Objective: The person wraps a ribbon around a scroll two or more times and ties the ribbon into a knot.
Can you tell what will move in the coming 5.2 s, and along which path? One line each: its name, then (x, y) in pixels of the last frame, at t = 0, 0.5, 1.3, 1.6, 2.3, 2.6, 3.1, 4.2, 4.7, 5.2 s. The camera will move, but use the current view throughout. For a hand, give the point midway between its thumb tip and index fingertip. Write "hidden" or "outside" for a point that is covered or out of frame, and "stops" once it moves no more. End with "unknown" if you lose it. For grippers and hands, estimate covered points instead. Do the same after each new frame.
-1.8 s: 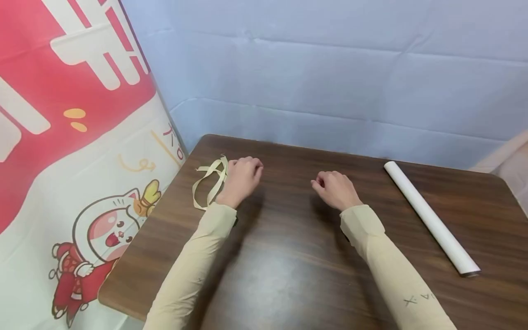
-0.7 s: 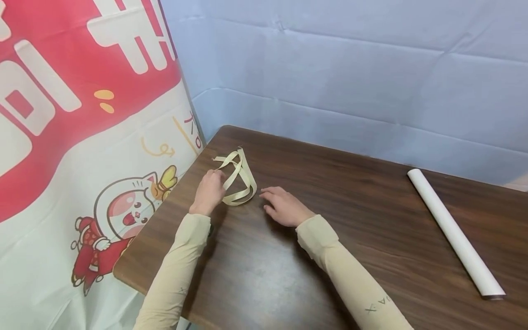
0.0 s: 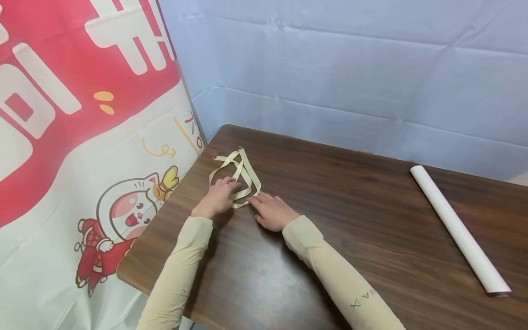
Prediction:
cream satin ribbon: (238, 175) (243, 174) (252, 185) (260, 208) (266, 207) (268, 205) (275, 206) (280, 204) (285, 206) (290, 207)
left hand: (242, 190) (256, 195) (261, 205) (260, 204) (260, 200) (259, 198) (260, 198) (253, 192) stops
right hand: (258, 207) (265, 211) (281, 211) (286, 212) (307, 211) (313, 214) (326, 218) (356, 224) (363, 229) (367, 233)

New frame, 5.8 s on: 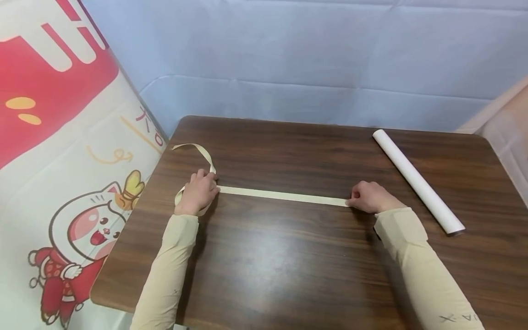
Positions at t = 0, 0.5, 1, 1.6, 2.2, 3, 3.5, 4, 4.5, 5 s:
cream satin ribbon: (262, 193) (267, 193) (271, 196) (274, 196) (275, 196) (278, 196) (268, 196) stops
white rolled scroll: (416, 179) (416, 179) (416, 179) (416, 179) (416, 179) (416, 179) (416, 179) (416, 183) (425, 170) (447, 146)
right hand: (356, 205) (365, 204) (375, 207) (386, 208) (388, 206) (440, 206) (437, 209) (442, 208) (447, 197) (434, 183)

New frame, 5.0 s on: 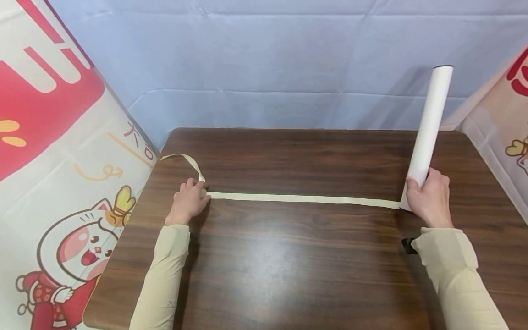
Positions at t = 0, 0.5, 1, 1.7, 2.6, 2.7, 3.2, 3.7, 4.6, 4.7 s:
white rolled scroll: (427, 138) (387, 146) (343, 161) (307, 177) (287, 191) (287, 191) (279, 195) (273, 197) stops
right hand: (421, 175) (384, 175) (347, 182) (316, 196) (300, 209) (299, 209) (289, 216) (279, 214) (273, 214) (272, 214)

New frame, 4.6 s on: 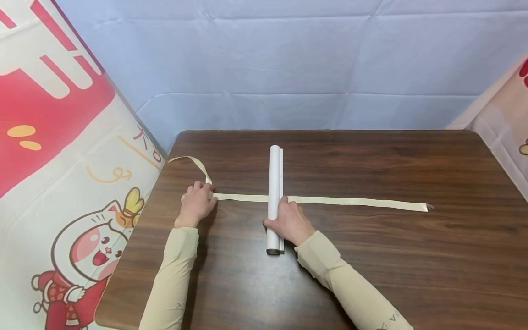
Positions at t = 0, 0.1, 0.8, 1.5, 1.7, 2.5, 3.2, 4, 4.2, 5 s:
left hand: (222, 193) (221, 193) (221, 193) (214, 189) (210, 185) (187, 179) (178, 185) (171, 184) (172, 187) (179, 188)
right hand: (279, 215) (278, 215) (292, 207) (371, 197) (381, 199) (389, 202) (408, 210) (442, 208) (445, 205) (462, 185)

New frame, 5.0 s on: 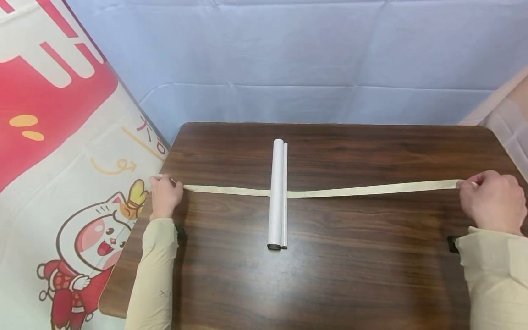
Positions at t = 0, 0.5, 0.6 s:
cream satin ribbon: (265, 192) (291, 195) (291, 195)
left hand: (182, 181) (203, 164) (214, 162)
right hand: (473, 185) (436, 168) (421, 167)

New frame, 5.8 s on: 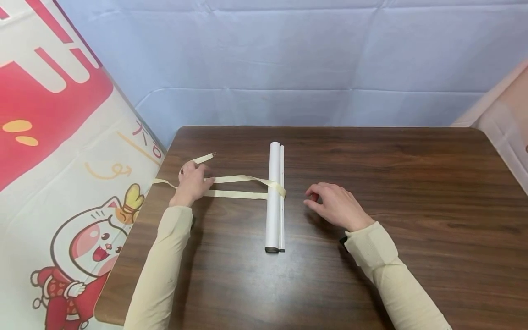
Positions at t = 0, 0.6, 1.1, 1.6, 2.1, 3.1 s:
cream satin ribbon: (246, 179) (247, 180) (244, 195) (243, 191) (252, 185) (276, 186)
left hand: (219, 175) (232, 192) (230, 195) (233, 190) (250, 182) (280, 178)
right hand: (312, 200) (313, 201) (302, 204) (279, 223) (280, 225) (277, 204)

